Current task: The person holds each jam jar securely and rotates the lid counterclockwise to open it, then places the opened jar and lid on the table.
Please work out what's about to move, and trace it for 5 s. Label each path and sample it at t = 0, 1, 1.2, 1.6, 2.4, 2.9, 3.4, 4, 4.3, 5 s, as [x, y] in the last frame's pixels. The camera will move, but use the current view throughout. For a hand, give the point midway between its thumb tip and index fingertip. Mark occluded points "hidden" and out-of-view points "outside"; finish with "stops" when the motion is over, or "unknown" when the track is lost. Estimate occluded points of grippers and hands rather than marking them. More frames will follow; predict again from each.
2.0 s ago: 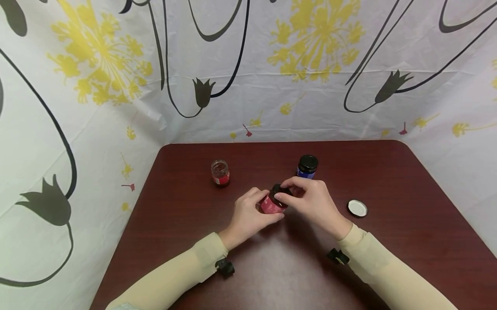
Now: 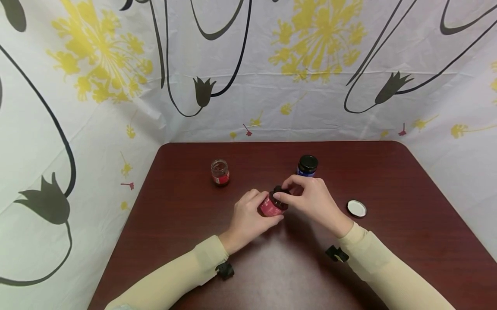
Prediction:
black lid with white underside: [281, 195] [281, 198] [281, 198] [282, 199] [282, 200] [283, 200] [283, 196] [286, 193] [289, 193] [292, 196]

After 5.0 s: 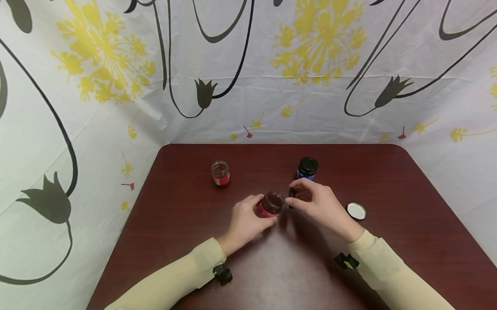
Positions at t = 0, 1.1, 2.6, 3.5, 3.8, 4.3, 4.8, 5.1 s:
jam jar with pink label: [269, 206] [264, 201] [258, 190] [253, 183] [251, 181] [249, 178] stops
black lid with white underside: [292, 197] [296, 207] [308, 210] [317, 213] [323, 215] [331, 217] [341, 219] [346, 219]
left hand: [277, 210] [271, 203] [265, 192] [260, 186] [258, 184] [257, 180] [254, 176] [254, 175]
right hand: [294, 195] [302, 206] [318, 216] [327, 219] [331, 221] [340, 223] [348, 225] [354, 226]

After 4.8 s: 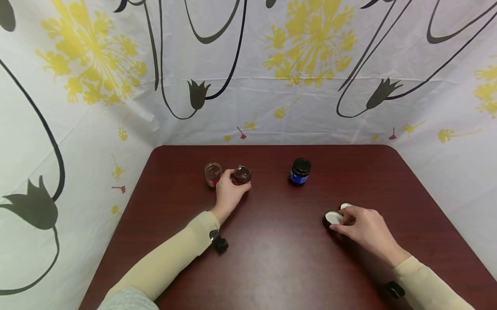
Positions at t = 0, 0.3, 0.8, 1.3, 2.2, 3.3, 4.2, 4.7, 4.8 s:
black lid with white underside: [335, 219] [339, 219] [342, 220] [345, 220] [366, 210] [369, 208] stops
right hand: [342, 225] [347, 226] [350, 227] [352, 225] [372, 217] [376, 215] [375, 210] stops

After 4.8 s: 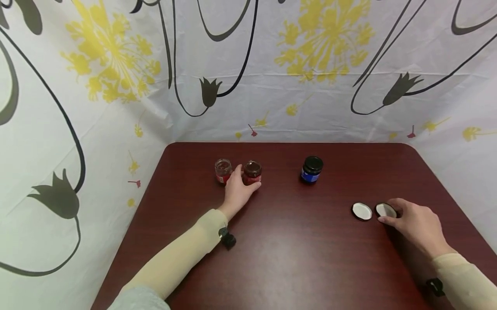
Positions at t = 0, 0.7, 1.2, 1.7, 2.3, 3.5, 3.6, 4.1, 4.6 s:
left hand: [255, 174] [261, 190] [285, 184] [289, 178] [298, 175] [309, 170] [310, 170] [312, 171] [316, 173]
right hand: [389, 212] [388, 211] [388, 211] [389, 208] [390, 203] [375, 197] [374, 196] [370, 194] [369, 194]

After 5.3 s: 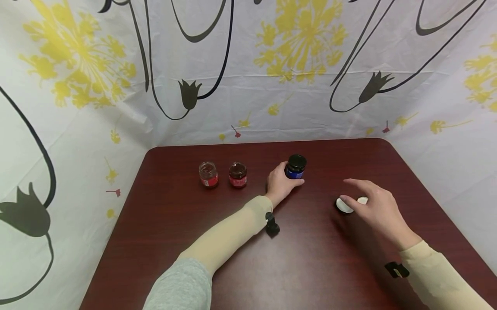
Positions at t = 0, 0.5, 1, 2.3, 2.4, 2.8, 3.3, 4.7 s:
black-lidded jam jar with blue label: [295, 168] [295, 168] [295, 169] [289, 172] [289, 173] [287, 175] [284, 179] [273, 185]
left hand: [302, 171] [301, 171] [302, 172] [297, 176] [296, 177] [293, 179] [289, 183] [278, 189]
right hand: [348, 191] [348, 192] [347, 192] [337, 189] [336, 188] [332, 186] [327, 185] [311, 184]

